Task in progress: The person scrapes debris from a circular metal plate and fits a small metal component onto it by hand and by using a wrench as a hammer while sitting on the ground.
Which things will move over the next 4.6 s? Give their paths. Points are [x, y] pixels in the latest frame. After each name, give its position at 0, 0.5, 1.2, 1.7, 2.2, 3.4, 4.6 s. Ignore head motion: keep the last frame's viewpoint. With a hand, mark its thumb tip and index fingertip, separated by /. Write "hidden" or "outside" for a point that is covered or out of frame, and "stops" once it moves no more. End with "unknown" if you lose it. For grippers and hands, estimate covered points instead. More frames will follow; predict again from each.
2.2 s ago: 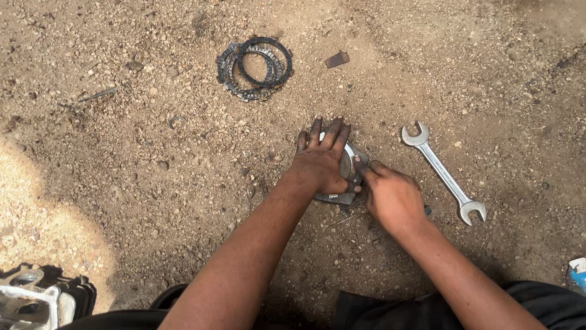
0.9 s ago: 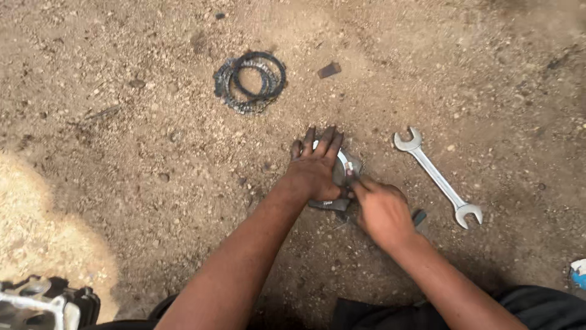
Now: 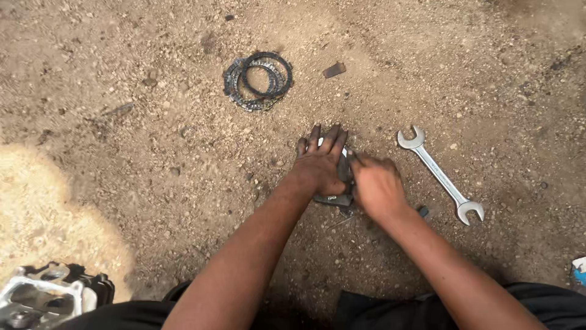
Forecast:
silver notched clutch plate ring: [343, 156] [348, 160] [336, 245] [336, 245] [336, 245] [336, 245] [333, 133]
small dark scraper blade: [352, 159] [364, 165] outside hidden hidden hidden [349, 160]
left hand: [344, 188]/[342, 131] [356, 195]/[344, 130] [291, 176]/[249, 110] outside outside outside/[253, 315] [338, 197]/[331, 141]
right hand: [365, 184]/[356, 160] [376, 182]/[361, 155] [585, 323]/outside [373, 313]/[375, 311] [369, 294]/[371, 295] [411, 322]/[403, 295] [358, 171]/[342, 160]

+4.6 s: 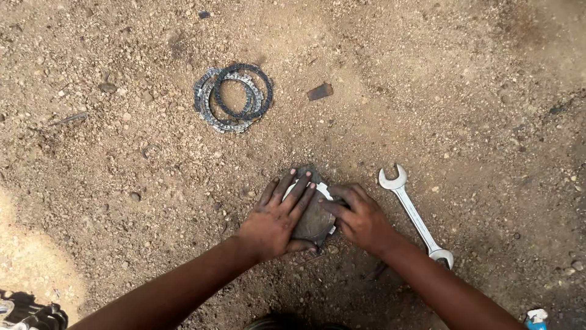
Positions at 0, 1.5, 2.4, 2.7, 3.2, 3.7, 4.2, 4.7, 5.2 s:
silver notched clutch plate ring: [316, 200] [311, 152] [324, 184] [342, 195] [316, 195] [320, 194] [311, 180] [310, 172] [316, 162]
small dark scraper blade: [331, 202] [331, 153] hidden hidden [360, 173] [334, 167] [333, 163] [335, 174] [337, 165]
left hand: [316, 251]/[314, 184] [307, 202]/[315, 131] [314, 209]/[313, 151] [342, 220]/[347, 157] [325, 198]/[312, 137] [317, 204]/[311, 134] [318, 188]/[307, 133] [330, 172]/[314, 128] [331, 144]/[313, 120]
right hand: [340, 214]/[324, 202] [368, 169]/[334, 158] [325, 217]/[325, 196] [335, 212]/[340, 192] [369, 173]/[363, 164] [334, 168]/[341, 169] [330, 165]/[341, 160] [333, 174]/[338, 177] [335, 166]/[345, 165]

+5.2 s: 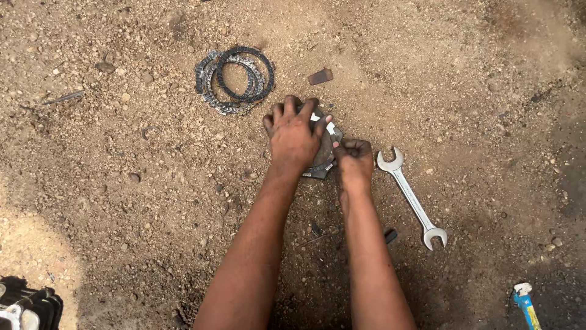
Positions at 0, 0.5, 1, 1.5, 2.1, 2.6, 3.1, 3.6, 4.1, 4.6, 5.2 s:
silver notched clutch plate ring: [326, 136] [326, 145] [330, 148] [333, 144] [329, 145] [324, 145] [326, 145] stops
small dark scraper blade: [337, 145] [339, 144] [340, 146] [338, 157] [332, 155] [329, 146] [336, 146] [336, 158] [336, 148] stops
left hand: [334, 122]/[315, 98] [317, 135]/[313, 114] [331, 117]/[321, 114] [331, 114]/[323, 112] [314, 126]/[321, 112] [319, 112]/[320, 96] [322, 109]/[321, 93] [317, 115]/[320, 98] [321, 115]/[319, 105] [325, 114]/[318, 110] [319, 119]/[317, 111]
right hand: [335, 145]/[345, 145] [337, 145]/[345, 142] [337, 152]/[344, 155] [334, 160]/[341, 165] [332, 163]/[336, 159] [332, 150]/[332, 145] [350, 175]/[335, 147] [353, 190]/[341, 156] [349, 175]/[336, 147] [343, 171]/[336, 147] [334, 181]/[337, 150]

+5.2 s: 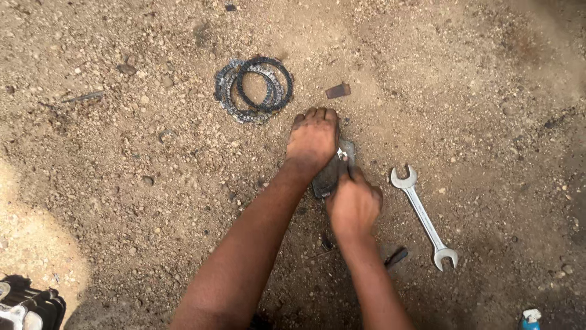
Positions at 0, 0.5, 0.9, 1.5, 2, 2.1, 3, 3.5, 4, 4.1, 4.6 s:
small dark scraper blade: [346, 162] [344, 166] [345, 164] [346, 165] [346, 159] [346, 166] [344, 159] [343, 159] [341, 153] [342, 151] [340, 148]
right hand: [342, 192]/[346, 161] [341, 190]/[341, 159] [351, 180]/[345, 159] [347, 188]/[346, 160] [345, 186]/[344, 158] [345, 189]/[345, 160] [346, 185]/[343, 161] [356, 193]/[347, 157] [354, 180]/[343, 152] stops

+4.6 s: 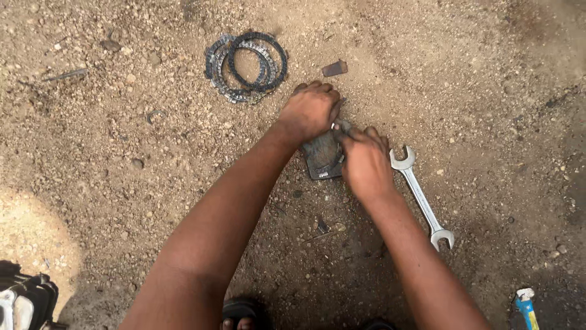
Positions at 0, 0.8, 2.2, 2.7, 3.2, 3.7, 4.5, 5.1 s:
small dark scraper blade: [340, 131] [340, 139] [346, 145] [342, 129] [342, 138] [344, 149] [344, 136] [343, 144]

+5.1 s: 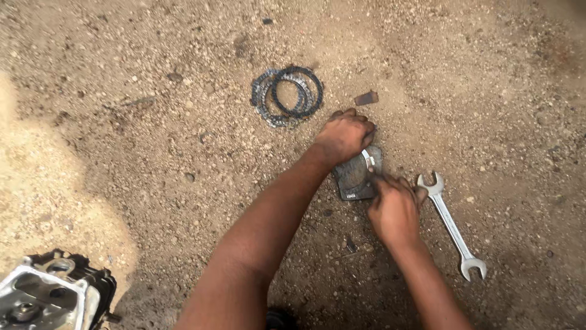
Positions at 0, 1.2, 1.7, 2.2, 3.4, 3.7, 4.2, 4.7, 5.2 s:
silver double open-ended wrench: [451, 226] [450, 218] [453, 233] [441, 223] [415, 211] [414, 217] [418, 217] [429, 216] [427, 215]
small dark scraper blade: [374, 173] [391, 222] stops
left hand: [374, 139]/[369, 136] [373, 134]/[365, 135] [376, 136]/[331, 98] [343, 202]/[363, 128] [354, 197]/[365, 120] stops
right hand: [382, 194]/[368, 171] [449, 216]/[460, 215] [439, 222]/[451, 216] [427, 198]/[429, 197] [387, 186]/[395, 187] [387, 188]/[395, 193] [396, 189]/[392, 177] [402, 175]/[402, 183] [393, 185]/[401, 181]

